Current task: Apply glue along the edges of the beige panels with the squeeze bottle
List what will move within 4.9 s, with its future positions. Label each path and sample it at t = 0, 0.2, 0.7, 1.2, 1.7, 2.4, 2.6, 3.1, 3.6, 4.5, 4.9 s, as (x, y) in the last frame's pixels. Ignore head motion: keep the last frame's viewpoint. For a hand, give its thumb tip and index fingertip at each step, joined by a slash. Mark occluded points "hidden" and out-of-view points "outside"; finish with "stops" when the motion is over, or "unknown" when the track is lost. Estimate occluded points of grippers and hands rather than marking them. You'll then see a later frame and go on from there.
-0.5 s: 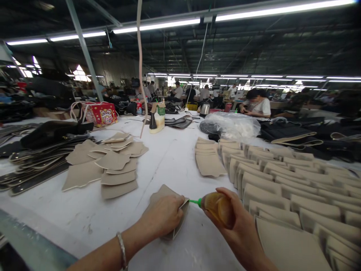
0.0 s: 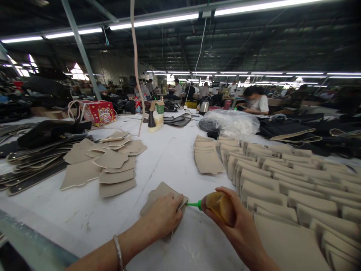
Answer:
glue squeeze bottle with green nozzle: (218, 207) (218, 205) (219, 208) (218, 209) (218, 215) (214, 229) (217, 224) (217, 230) (217, 221) (222, 215) (222, 213)
right hand: (208, 207)/(216, 191) (210, 206)/(218, 190) (212, 209)/(219, 192) (211, 212)/(217, 196) (210, 218)/(216, 199) (209, 234)/(213, 209) (211, 233)/(214, 207) (212, 237)/(214, 209) (211, 229)/(216, 207) (216, 220)/(222, 201) (216, 217)/(221, 198)

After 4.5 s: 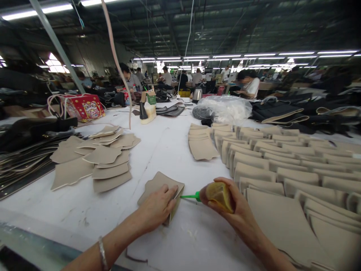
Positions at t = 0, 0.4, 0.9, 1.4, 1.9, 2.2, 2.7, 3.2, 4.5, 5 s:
glue squeeze bottle with green nozzle: (216, 196) (216, 194) (215, 191) (213, 204) (213, 221) (219, 206) (224, 213) (265, 164) hidden hidden
beige panel: (162, 196) (162, 196) (162, 196) (161, 196) (161, 196) (161, 196) (161, 197) (165, 193) (207, 150) (207, 150)
beige panel: (112, 183) (112, 183) (112, 183) (112, 183) (112, 183) (112, 183) (112, 183) (112, 183) (112, 183) (89, 182)
left hand: (175, 198)/(179, 188) (174, 198)/(179, 188) (175, 197)/(179, 189) (174, 196)/(178, 188) (173, 197)/(178, 188) (172, 196)/(177, 187) (173, 196)/(177, 188) (154, 187)/(151, 186) (140, 168)/(129, 154) (125, 164)/(120, 159)
right hand: (210, 201)/(216, 183) (210, 199)/(215, 181) (209, 193)/(216, 180) (210, 202)/(211, 195) (211, 217)/(215, 204) (216, 203)/(220, 195) (224, 206)/(220, 201) (268, 162)/(262, 153) unknown

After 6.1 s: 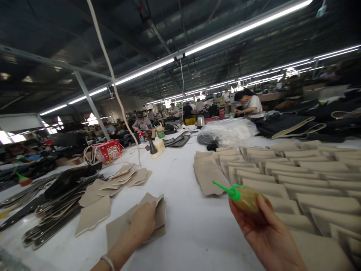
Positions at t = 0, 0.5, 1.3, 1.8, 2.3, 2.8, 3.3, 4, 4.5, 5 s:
glue squeeze bottle with green nozzle: (247, 200) (253, 199) (243, 203) (242, 205) (235, 226) (220, 238) (222, 238) (227, 234) (228, 243) (228, 244)
beige panel: (150, 226) (196, 248) (178, 236) (176, 235) (174, 238) (169, 238) (171, 238) (171, 239) stops
beige panel: (148, 207) (155, 210) stops
beige panel: (155, 216) (140, 229) stops
left hand: (150, 217)/(155, 211) (172, 239)/(180, 252) (187, 262)/(192, 245) (186, 262)/(190, 249) (181, 240)/(195, 233) (183, 243)/(195, 238) (191, 238)/(197, 236) (188, 239)/(198, 235) (189, 239)/(198, 233) (188, 237)/(198, 228)
right hand: (254, 199)/(259, 198) (262, 197)/(265, 198) (250, 199)/(247, 195) (247, 199)/(242, 195) (229, 226)/(234, 207) (211, 245)/(218, 218) (213, 240)/(220, 217) (218, 237)/(226, 216) (220, 244)/(226, 222) (220, 252)/(227, 228)

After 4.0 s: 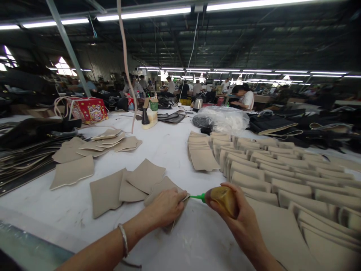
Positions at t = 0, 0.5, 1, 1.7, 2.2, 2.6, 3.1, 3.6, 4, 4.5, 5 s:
glue squeeze bottle with green nozzle: (222, 201) (221, 208) (221, 209) (220, 223) (217, 228) (219, 220) (223, 212) (223, 202) (222, 205) (223, 207) (221, 211)
right hand: (214, 202)/(222, 188) (214, 208)/(221, 192) (215, 214)/(221, 197) (213, 226)/(218, 206) (213, 228)/(218, 209) (213, 224)/(220, 207) (217, 213)/(225, 199) (216, 204)/(224, 191) (215, 206)/(223, 191) (216, 206)/(223, 191) (216, 215)/(223, 199)

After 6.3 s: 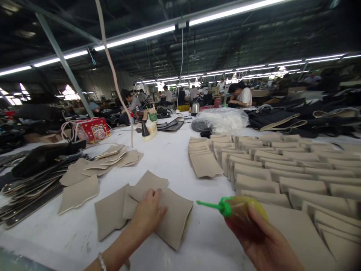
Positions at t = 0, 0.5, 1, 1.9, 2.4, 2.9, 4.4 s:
glue squeeze bottle with green nozzle: (244, 214) (266, 171) (286, 174) (275, 175) (270, 175) (257, 175) (216, 191)
beige panel: (172, 217) (173, 185) (206, 167) (204, 168) (207, 175) (205, 178) (205, 178)
beige panel: (148, 186) (148, 186) (148, 186) (148, 186) (148, 186) (153, 192) (143, 191)
beige panel: (132, 205) (132, 205) (132, 205) (132, 205) (132, 205) (132, 205) (142, 237)
left hand: (165, 205)/(164, 194) (163, 181)/(162, 180) (209, 177)/(211, 179) (201, 181)/(208, 172) (211, 192)/(207, 175) (158, 203)/(166, 196) (160, 245)/(158, 229)
right hand: (247, 207)/(240, 201) (278, 165)/(268, 160) (303, 169)/(283, 161) (288, 171)/(271, 163) (281, 172)/(260, 165) (267, 174)/(260, 164) (221, 187)/(217, 184)

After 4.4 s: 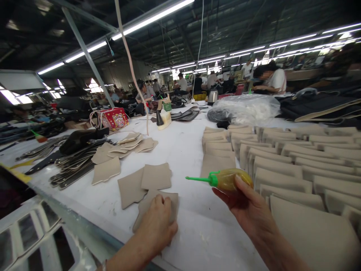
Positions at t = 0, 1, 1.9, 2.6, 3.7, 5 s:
glue squeeze bottle with green nozzle: (230, 181) (215, 201) (208, 203) (211, 203) (206, 216) (201, 231)
beige panel: (155, 211) (150, 208) (147, 205) (148, 206) (148, 210) (150, 211)
left hand: (171, 221)/(170, 208) (172, 205)/(182, 200) (173, 207)/(182, 203) (172, 207)/(182, 203) (171, 207)/(181, 202) (172, 209)/(179, 201)
right hand: (236, 177)/(231, 173) (208, 202)/(218, 184) (200, 208)/(207, 188) (204, 204)/(213, 189) (200, 217)/(208, 198) (196, 230)/(206, 210)

